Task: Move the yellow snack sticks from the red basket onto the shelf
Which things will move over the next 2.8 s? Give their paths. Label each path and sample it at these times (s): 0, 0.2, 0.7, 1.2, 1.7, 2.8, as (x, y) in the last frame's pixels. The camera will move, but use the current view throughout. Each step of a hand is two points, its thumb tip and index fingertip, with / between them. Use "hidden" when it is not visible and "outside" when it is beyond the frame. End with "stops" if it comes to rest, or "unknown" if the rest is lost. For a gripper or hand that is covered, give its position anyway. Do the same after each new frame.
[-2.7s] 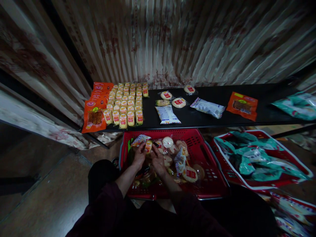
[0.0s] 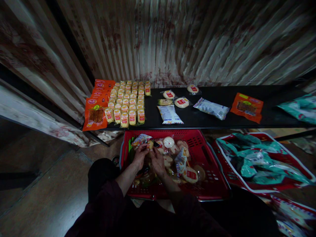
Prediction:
yellow snack pack with red label: (150, 145) (150, 146) (151, 147) (152, 141) (154, 124) (154, 100)
left hand: (149, 150)/(148, 145) (149, 151)/(147, 146) (149, 154)/(149, 147) (148, 148)/(149, 140) (149, 131)/(152, 124) (153, 102)/(152, 99)
right hand: (151, 149)/(150, 147) (152, 150)/(152, 146) (155, 150)/(152, 146) (156, 145)/(154, 139) (157, 129)/(156, 122) (156, 100)/(155, 98)

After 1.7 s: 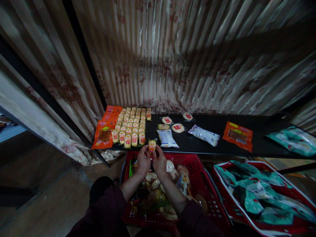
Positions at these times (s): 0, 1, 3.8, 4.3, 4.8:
yellow snack pack with red label: (152, 146) (153, 126) (149, 118) stops
left hand: (148, 153)/(150, 146) (152, 127)/(151, 124) (159, 121)/(158, 117) (161, 119)/(158, 117) (155, 126)/(156, 124)
right hand: (154, 151)/(154, 144) (155, 126)/(154, 123) unknown

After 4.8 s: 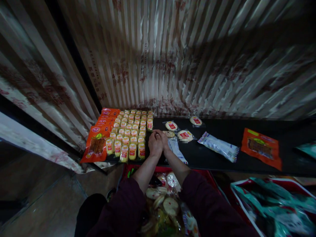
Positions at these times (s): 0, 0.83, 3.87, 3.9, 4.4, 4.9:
left hand: (157, 135)/(158, 132) (142, 194)/(145, 193) unknown

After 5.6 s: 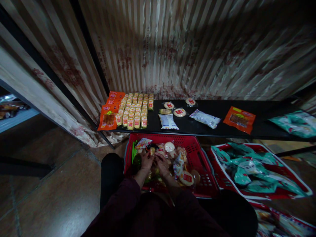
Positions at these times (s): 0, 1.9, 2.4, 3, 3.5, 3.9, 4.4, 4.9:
yellow snack pack with red label: (152, 152) (151, 153) (151, 153) (153, 151) (153, 152) (154, 153) (155, 147) (156, 133)
left hand: (154, 156)/(153, 153) (152, 157)/(151, 156) (152, 157)/(151, 155) (152, 156)/(151, 154) (153, 158)/(151, 153) (153, 158)/(152, 153) (152, 153)/(152, 148) (152, 140)/(153, 136)

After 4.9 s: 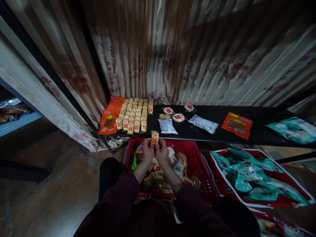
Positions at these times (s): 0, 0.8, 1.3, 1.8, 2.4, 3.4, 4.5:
yellow snack pack with red label: (155, 138) (156, 125) (155, 119) (154, 116) (153, 114) (151, 112) (150, 112)
left hand: (151, 144)/(152, 141) (152, 129)/(153, 126) (152, 122)/(153, 120) (152, 119)/(153, 117) (153, 117)/(153, 115) (155, 116)/(154, 114) (158, 114)/(155, 113)
right hand: (157, 143)/(157, 138) (155, 130)/(157, 125) (155, 123)/(156, 118) unknown

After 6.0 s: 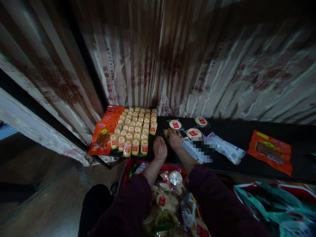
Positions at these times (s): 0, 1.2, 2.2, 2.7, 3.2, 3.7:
yellow snack pack with red label: (168, 133) (156, 160) (155, 166) (155, 165) (157, 165) (159, 164)
left hand: (160, 139)/(162, 136) (153, 161)/(155, 155) (154, 168)/(155, 160) (153, 167)/(154, 160) (153, 167)/(153, 160) (157, 165)/(157, 163)
right hand: (167, 136)/(167, 129) (164, 169)/(159, 158) (157, 169)/(156, 162) (157, 169)/(156, 163) (159, 170)/(158, 163) (163, 169)/(161, 161)

